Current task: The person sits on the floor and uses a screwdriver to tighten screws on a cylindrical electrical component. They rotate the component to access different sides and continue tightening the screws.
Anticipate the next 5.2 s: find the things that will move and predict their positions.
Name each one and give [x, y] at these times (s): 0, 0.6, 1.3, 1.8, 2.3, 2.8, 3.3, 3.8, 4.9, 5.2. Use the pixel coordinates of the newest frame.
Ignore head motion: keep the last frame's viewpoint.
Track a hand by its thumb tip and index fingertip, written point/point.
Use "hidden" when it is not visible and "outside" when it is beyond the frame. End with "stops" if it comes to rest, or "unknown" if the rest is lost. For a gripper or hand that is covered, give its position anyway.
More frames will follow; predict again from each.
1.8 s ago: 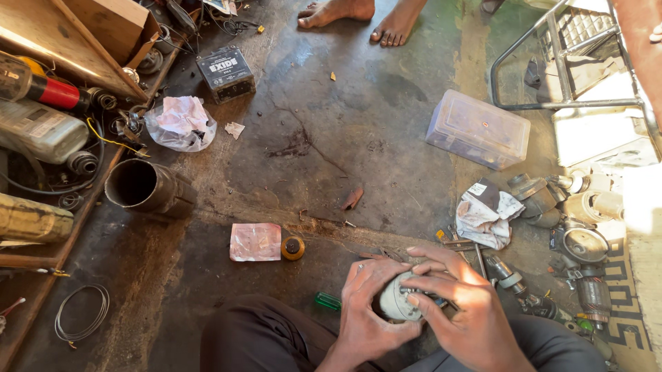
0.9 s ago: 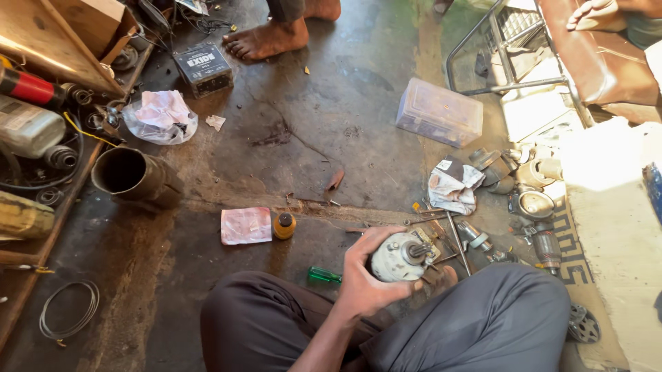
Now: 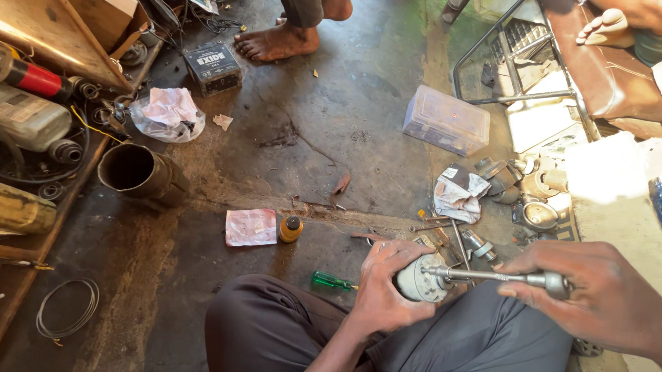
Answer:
grey cylindrical starter motor: [422, 279] [411, 267] [419, 272] stops
ratchet wrench with socket extension: [502, 277] [494, 274] [473, 271] [470, 266] [468, 266] [478, 271] [477, 273] [479, 276] [471, 264] [481, 266]
left hand: [428, 305]/[428, 251] [420, 291]/[415, 242] [426, 293]/[422, 244] [425, 292]/[422, 243] [425, 292]/[423, 243] [429, 297]/[428, 246] stops
right hand: [509, 294]/[507, 269] [508, 294]/[493, 263] [522, 290]/[497, 265] [530, 292]/[501, 265] [506, 289]/[490, 260] [495, 292]/[488, 267] [501, 296]/[493, 274] [507, 293]/[500, 280] [517, 274]/[485, 241] [514, 275]/[494, 248]

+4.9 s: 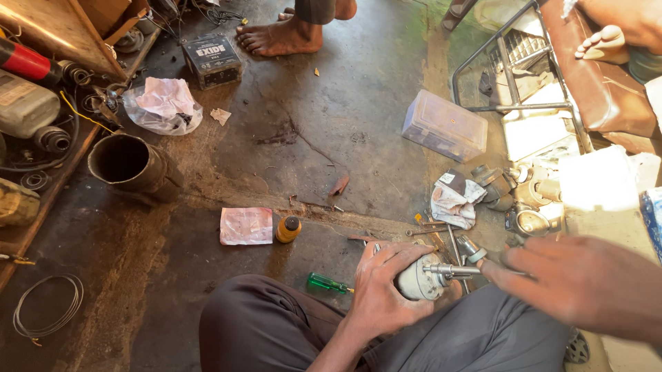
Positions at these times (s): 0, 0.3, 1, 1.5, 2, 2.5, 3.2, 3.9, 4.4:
right hand: [516, 282]/[486, 248] [512, 283]/[493, 255] [511, 287]/[520, 278] [514, 295]/[509, 274] [501, 290]/[500, 261] [507, 286]/[490, 264] [528, 291]/[512, 266] [507, 281]/[492, 256] [507, 283]/[497, 259]

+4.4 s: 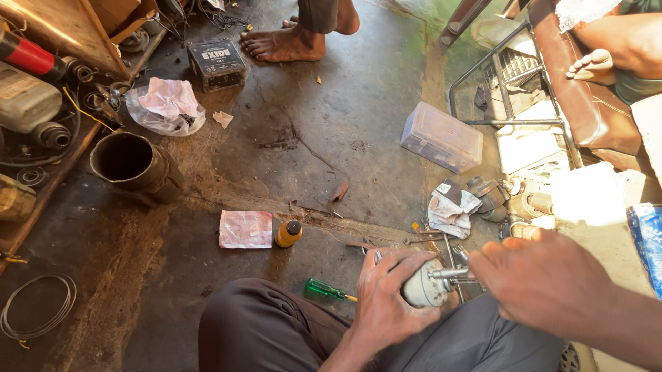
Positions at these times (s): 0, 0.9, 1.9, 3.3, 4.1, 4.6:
right hand: [504, 292]/[494, 268] [493, 283]/[476, 258] [521, 300]/[494, 270] [500, 290]/[491, 267] [507, 289]/[488, 271] [500, 287]/[490, 270]

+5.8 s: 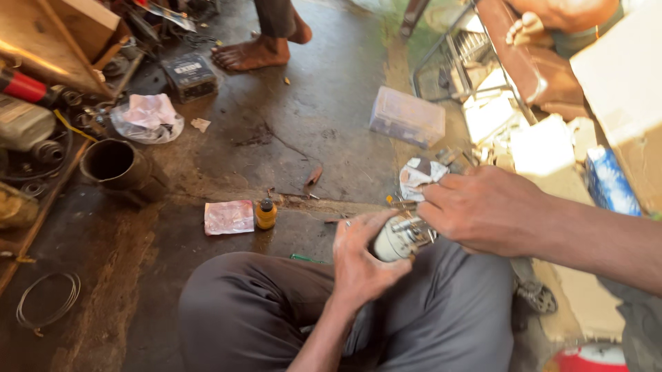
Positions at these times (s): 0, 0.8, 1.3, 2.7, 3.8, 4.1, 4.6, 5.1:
grey cylindrical starter motor: [397, 239] [374, 211] [372, 211] [376, 215] [398, 227] [403, 235] [393, 234] [391, 236]
ratchet wrench with socket extension: [413, 221] [393, 199] [391, 200] [407, 207] [417, 208] [431, 225] [419, 220] [416, 221]
left hand: [408, 260]/[394, 212] [383, 228]/[377, 187] [381, 229]/[374, 187] [383, 233]/[380, 190] [402, 248]/[402, 203] [405, 258]/[409, 209] [397, 257]/[399, 210] [396, 257]/[395, 212]
right hand: [448, 220]/[438, 209] [428, 206]/[428, 197] [425, 210]/[424, 195] [443, 211]/[437, 204] [446, 217]/[445, 206] [455, 232]/[455, 229] [452, 230]/[445, 216] [460, 231]/[435, 211]

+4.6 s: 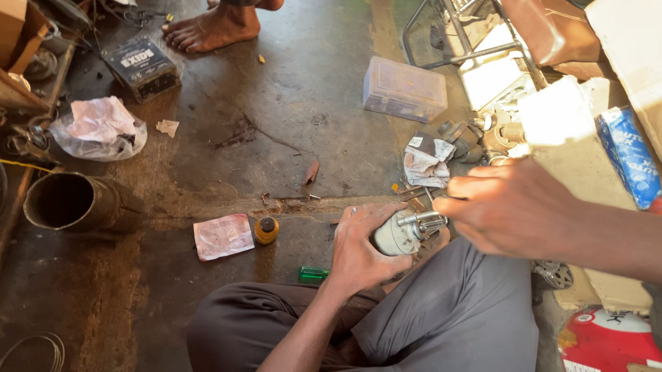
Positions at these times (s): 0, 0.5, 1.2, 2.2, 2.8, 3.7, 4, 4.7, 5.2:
ratchet wrench with socket extension: [426, 216] [423, 217] [423, 223] [450, 238] stops
left hand: [405, 257]/[402, 206] [404, 258]/[398, 208] [404, 264]/[402, 210] [415, 273]/[416, 227] [416, 273]/[417, 227] [416, 270]/[418, 224] stops
right hand: [464, 224]/[455, 210] [472, 225]/[444, 206] [466, 228]/[449, 212] [502, 237]/[480, 224] [499, 241]/[497, 226] [494, 226]/[486, 215] [510, 228]/[481, 210] [489, 234]/[478, 217] [500, 235]/[481, 215]

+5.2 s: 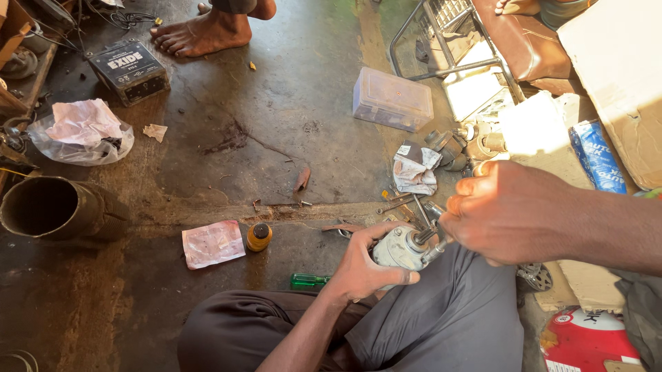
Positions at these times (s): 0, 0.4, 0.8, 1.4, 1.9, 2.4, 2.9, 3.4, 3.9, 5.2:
grey cylindrical starter motor: [399, 251] [400, 251] [405, 258] [406, 260] [402, 259] [402, 266] [405, 266] [392, 260] [387, 271] [382, 284]
ratchet wrench with socket extension: [441, 246] [441, 244] [444, 245] [448, 250] [448, 246] [462, 229] [470, 235] [456, 234] [439, 248] [438, 260]
left hand: [413, 279]/[413, 233] [414, 279]/[413, 233] [415, 284]/[417, 224] [419, 286]/[423, 234] [413, 284]/[418, 232] [408, 292]/[425, 242] [411, 294]/[422, 245] [392, 282]/[399, 240] [397, 290]/[396, 255] [387, 304]/[389, 273]
right hand: [489, 242]/[470, 223] [491, 244]/[473, 223] [476, 239]/[464, 218] [499, 249]/[476, 226] [488, 244]/[476, 230] [516, 229]/[451, 209] [511, 239]/[480, 219] [481, 242]/[461, 212] [486, 241]/[460, 234] [445, 267]/[438, 260]

